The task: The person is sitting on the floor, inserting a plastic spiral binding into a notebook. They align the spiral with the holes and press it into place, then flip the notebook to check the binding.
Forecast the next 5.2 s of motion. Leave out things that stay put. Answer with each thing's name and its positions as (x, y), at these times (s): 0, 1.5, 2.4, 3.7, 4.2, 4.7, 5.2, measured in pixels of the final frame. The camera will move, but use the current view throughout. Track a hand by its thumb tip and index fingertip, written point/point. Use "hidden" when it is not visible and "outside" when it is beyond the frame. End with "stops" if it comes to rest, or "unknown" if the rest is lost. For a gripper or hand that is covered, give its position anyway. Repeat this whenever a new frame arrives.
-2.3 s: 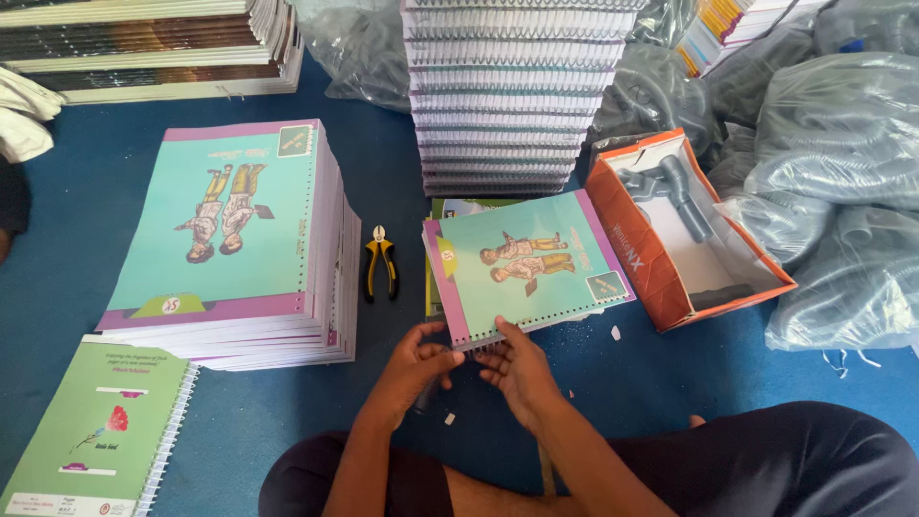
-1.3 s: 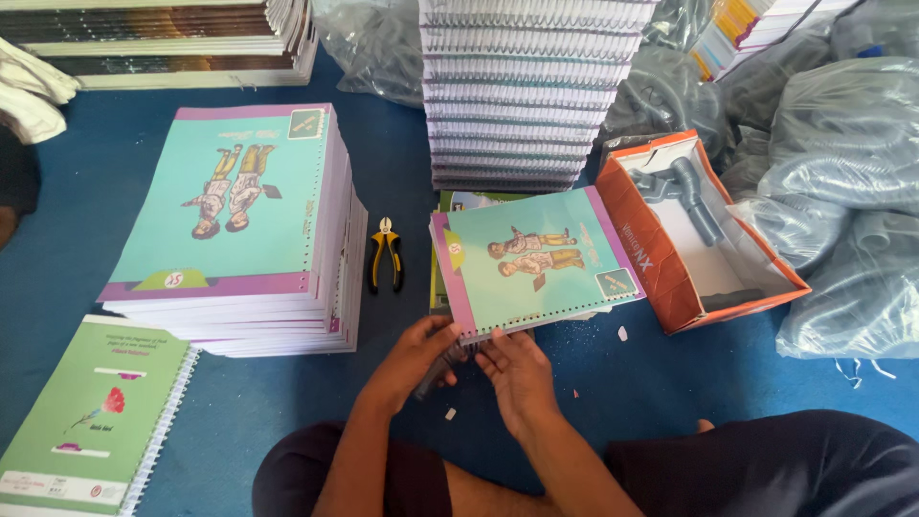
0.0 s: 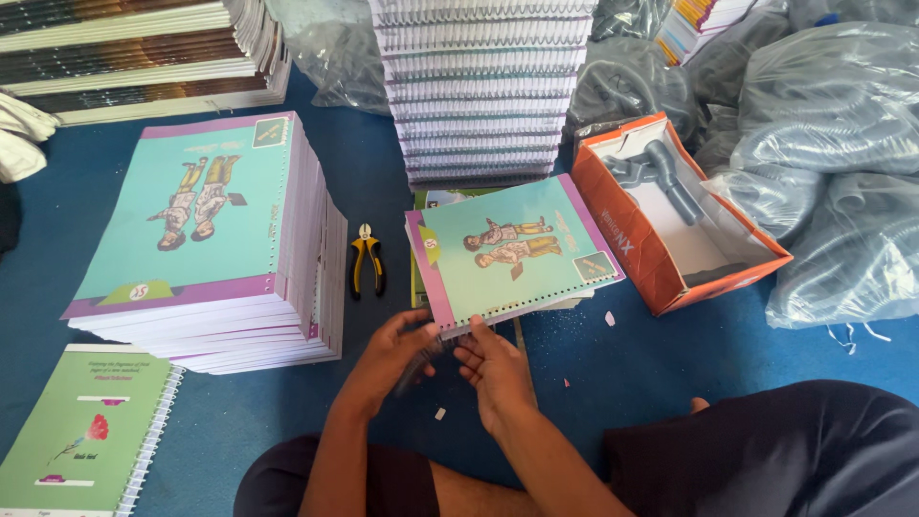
left hand: (433, 331)/(430, 316) (437, 343)/(424, 313) (433, 348)/(418, 305) (440, 352)/(423, 307) (420, 321)/(426, 320) (436, 355)/(421, 307) (427, 330)/(424, 314)
right hand: (477, 319)/(468, 333) (489, 304)/(473, 326) (491, 305)/(474, 315) (466, 315)/(468, 334) (496, 324)/(491, 328) (495, 310)/(493, 322) (497, 298)/(475, 320)

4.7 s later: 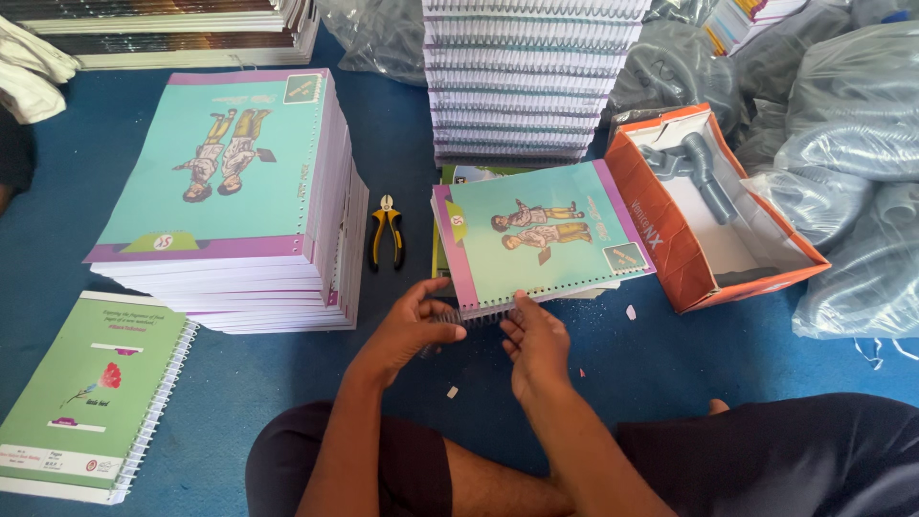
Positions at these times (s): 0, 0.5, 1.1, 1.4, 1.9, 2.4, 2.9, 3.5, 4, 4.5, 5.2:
gray plastic spiral coil: (454, 325) (454, 325) (453, 323) (459, 324) (458, 322) (460, 320) (463, 320) (464, 322) (463, 319) (467, 329) (472, 327)
left hand: (461, 333)/(446, 284) (453, 307)/(448, 291) (452, 305)/(449, 293) (464, 326)/(448, 285) (462, 320)/(451, 289) (464, 317)/(450, 288) (467, 329)/(452, 286) (465, 337)/(449, 282) (465, 325)/(451, 285) (476, 338)/(465, 288) (479, 317)/(474, 299)
right hand: (521, 294)/(517, 306) (525, 282)/(499, 302) (497, 302)/(488, 297) (494, 290)/(488, 311) (497, 290)/(487, 304) (507, 293)/(501, 306) (531, 295)/(525, 298) (524, 279)/(516, 300) (522, 285)/(512, 298) (528, 275)/(514, 304) (536, 278)/(511, 291)

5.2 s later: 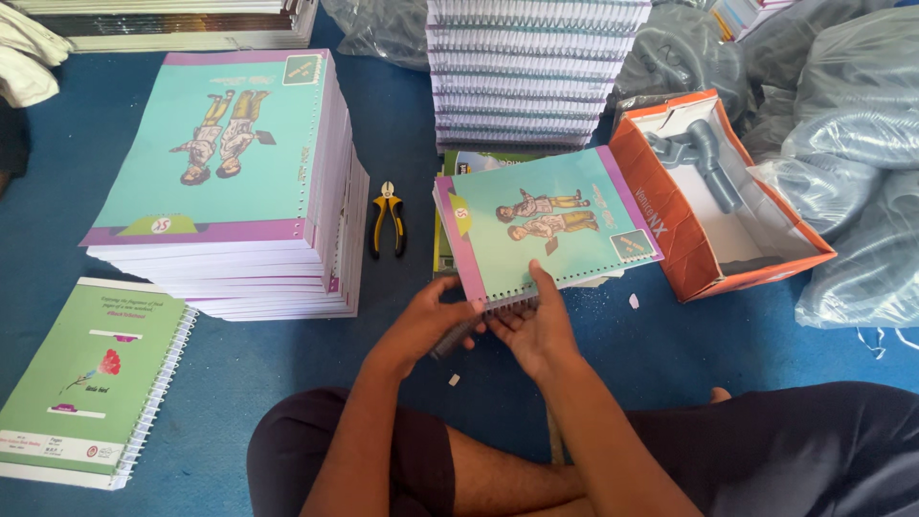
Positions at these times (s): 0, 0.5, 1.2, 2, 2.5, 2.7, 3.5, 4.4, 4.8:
left hand: (480, 305)/(474, 288) (478, 311)/(466, 284) (467, 294)/(473, 287) (459, 278)/(462, 277) (466, 279)/(471, 292) (471, 283)/(475, 285) (466, 284)/(476, 302) (469, 287)/(472, 294) (479, 298)/(459, 276)
right hand: (537, 267)/(512, 280) (523, 274)/(509, 280) (512, 287)/(505, 282) (538, 287)/(528, 288) (539, 289)/(532, 292) (540, 286)/(535, 290) (527, 275)/(521, 272) (519, 282)/(509, 277) (526, 271)/(508, 280)

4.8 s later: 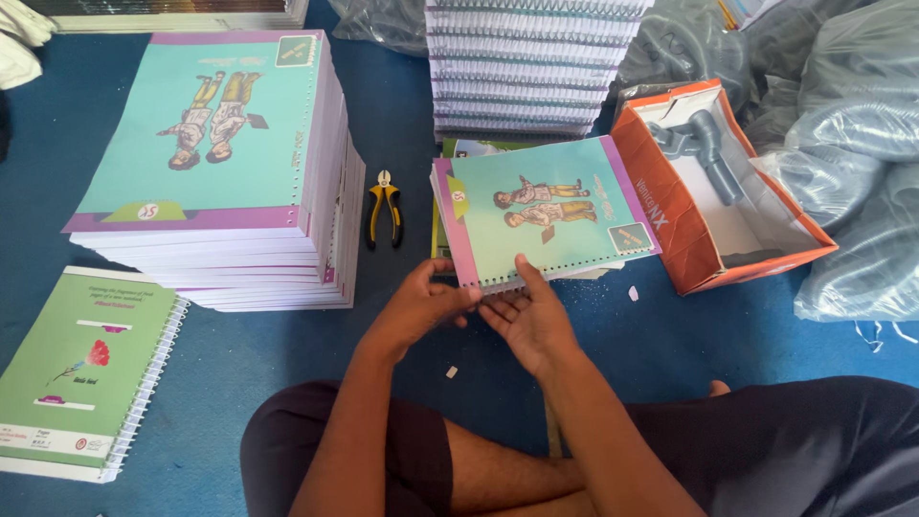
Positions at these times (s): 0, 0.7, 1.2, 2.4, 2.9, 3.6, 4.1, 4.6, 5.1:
left hand: (477, 291)/(456, 268) (468, 276)/(466, 281) (478, 317)/(463, 272) (472, 285)/(442, 256) (473, 288)/(452, 267) (463, 267)/(461, 276) (465, 270)/(462, 272) (469, 270)/(466, 276) (474, 274)/(461, 265)
right hand: (524, 263)/(506, 273) (547, 280)/(536, 281) (542, 260)/(534, 280) (538, 258)/(516, 261) (528, 257)/(506, 266) (537, 256)/(516, 253) (522, 272)/(518, 260) (525, 276)/(518, 270) (562, 276)/(548, 275)

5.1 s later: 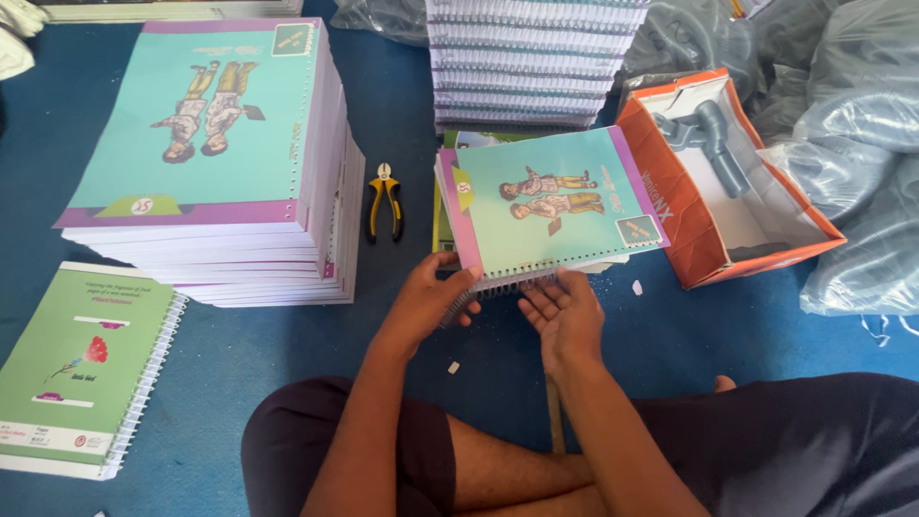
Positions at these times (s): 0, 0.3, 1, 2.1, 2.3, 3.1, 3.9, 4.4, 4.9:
left hand: (476, 269)/(464, 260) (481, 274)/(463, 260) (483, 290)/(457, 259) (482, 297)/(472, 269) (468, 271)/(475, 275) (474, 268)/(483, 283) (492, 294)/(480, 269) (488, 292)/(473, 265) (472, 264)/(473, 277)
right hand: (566, 271)/(551, 270) (572, 275)/(562, 275) (560, 251)/(544, 284) (535, 255)/(520, 269) (526, 270)/(522, 267) (567, 265)/(551, 266) (568, 255)/(552, 269) (560, 255)/(547, 270) (566, 251)/(542, 263)

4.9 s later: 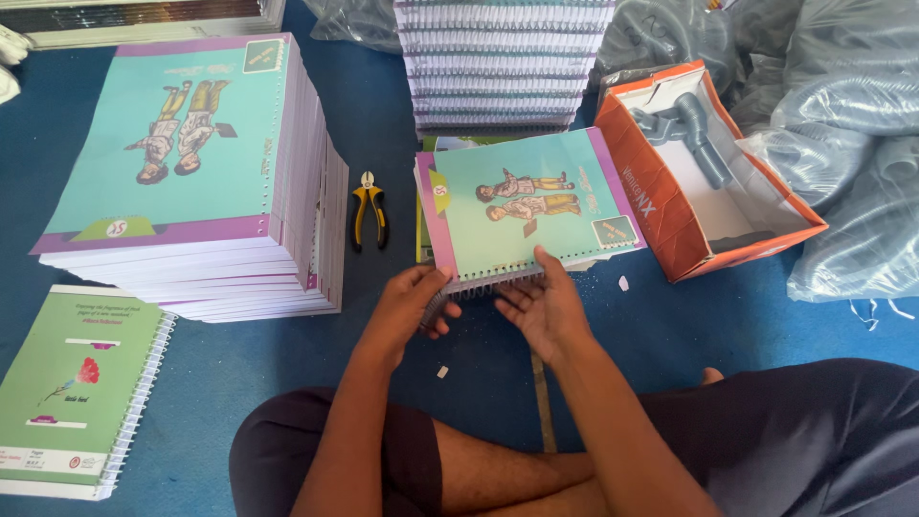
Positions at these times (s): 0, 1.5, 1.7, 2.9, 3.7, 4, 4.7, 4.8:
left hand: (446, 268)/(451, 281) (447, 287)/(428, 260) (436, 270)/(429, 265) (437, 266)/(449, 283) (459, 288)/(444, 263) (453, 281)/(440, 264) (449, 272)/(439, 262) (449, 268)/(444, 269)
right hand: (541, 250)/(520, 263) (511, 262)/(499, 267) (492, 272)/(491, 270) (527, 260)/(513, 271) (546, 253)/(532, 263) stops

